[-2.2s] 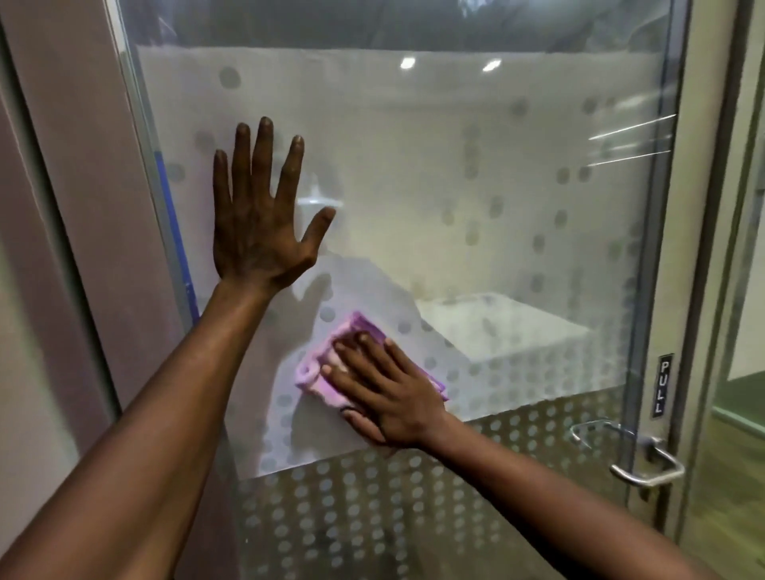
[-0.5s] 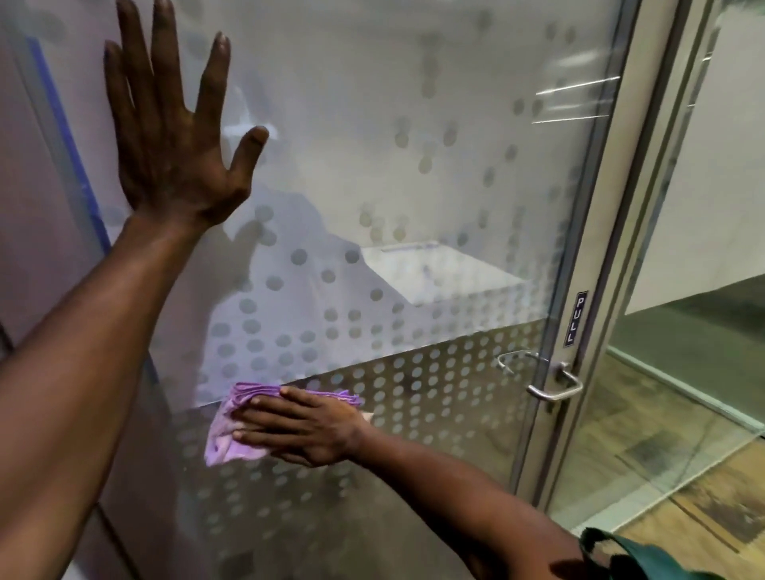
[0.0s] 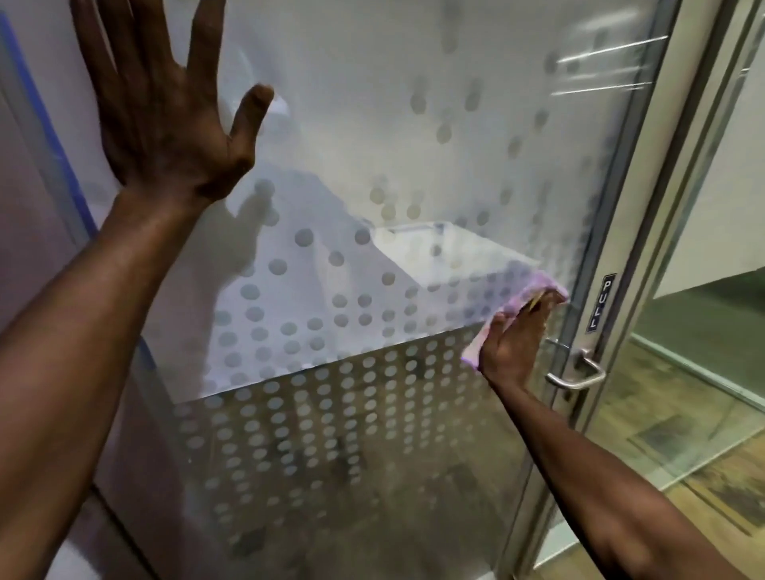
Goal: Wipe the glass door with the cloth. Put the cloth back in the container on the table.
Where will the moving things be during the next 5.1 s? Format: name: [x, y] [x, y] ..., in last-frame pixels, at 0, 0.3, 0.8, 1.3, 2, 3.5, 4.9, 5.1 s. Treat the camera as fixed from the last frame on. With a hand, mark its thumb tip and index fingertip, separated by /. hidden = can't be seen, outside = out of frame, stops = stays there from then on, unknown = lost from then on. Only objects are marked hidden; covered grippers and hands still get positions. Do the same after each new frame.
purple cloth: [516, 313] [493, 350] [304, 358] [283, 267] [412, 309] [447, 550] outside hidden
left hand: [263, 83]/outside [262, 79]/outside [267, 75]/outside [260, 77]/outside [263, 77]/outside [328, 266]/[294, 187] outside unknown
right hand: [503, 311]/[545, 296] [503, 336]/[526, 352] [266, 368]/[318, 328] [259, 291]/[273, 231] [393, 302]/[443, 293] [455, 526]/[422, 517] outside unknown

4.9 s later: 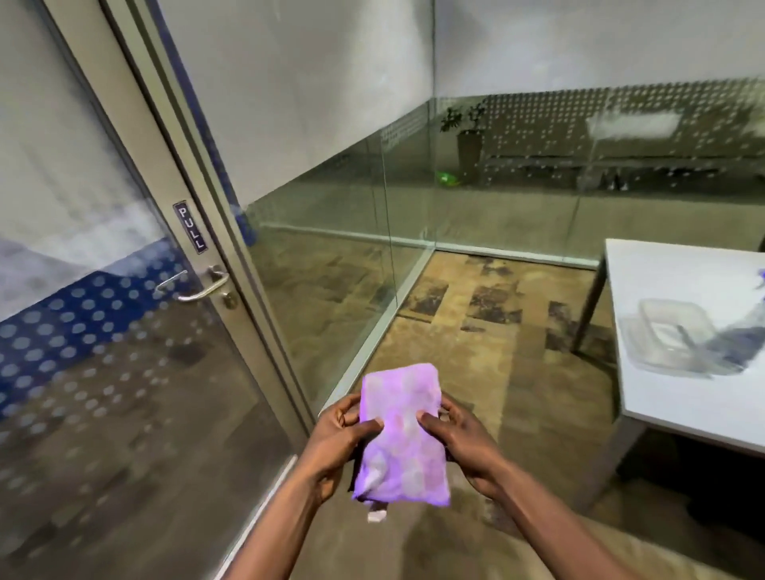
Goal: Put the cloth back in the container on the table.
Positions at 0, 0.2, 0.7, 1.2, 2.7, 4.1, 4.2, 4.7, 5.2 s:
purple cloth: [403, 437] [472, 435] [586, 407] [645, 343] [719, 322] [670, 312] [670, 311] [663, 314] [662, 317]
left hand: [382, 433]/[382, 399] [455, 428]/[452, 390] [569, 398]/[570, 370] [615, 335]/[619, 324] [685, 312]/[686, 308] [656, 307]/[651, 302] [656, 309]/[649, 296] [668, 332]/[660, 318] [697, 317]/[690, 308]
right hand: [416, 413]/[413, 395] [492, 420]/[490, 400] [610, 387]/[608, 370] [677, 335]/[666, 323] [761, 314]/outside [687, 314]/[684, 312] [684, 314]/[682, 310] [669, 331]/[678, 316] [718, 334]/[725, 335]

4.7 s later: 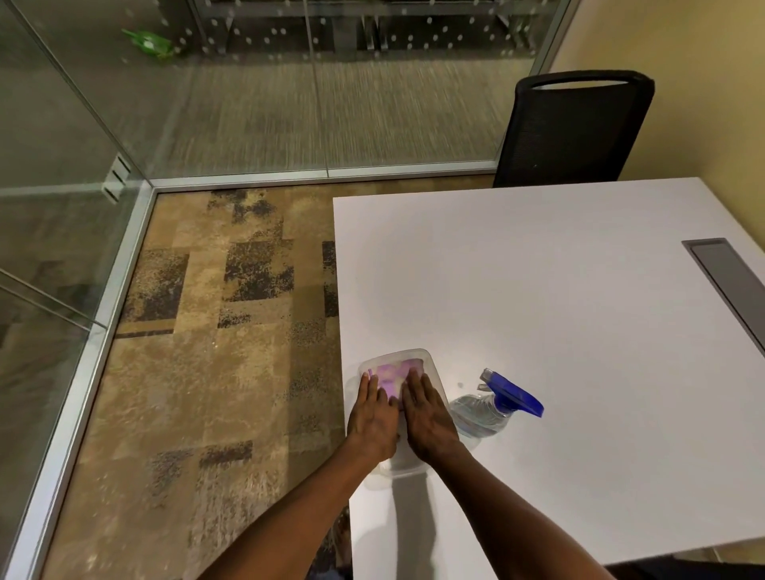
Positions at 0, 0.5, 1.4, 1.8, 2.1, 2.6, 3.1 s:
clear spray bottle with blue trigger: [490, 407] [490, 407] [496, 414] [432, 430] [418, 431] [414, 459] [414, 459]
left hand: [398, 427]/[390, 388] [424, 420]/[417, 388] [472, 435]/[491, 411] [416, 465]/[422, 432] [407, 464]/[405, 428] [402, 478]/[385, 436] [402, 485]/[382, 437]
right hand: [401, 415]/[411, 379] [449, 448]/[454, 465] [496, 431]/[509, 402] [435, 451]/[438, 429] [423, 451]/[429, 417] [419, 476]/[437, 411] [424, 496]/[446, 429]

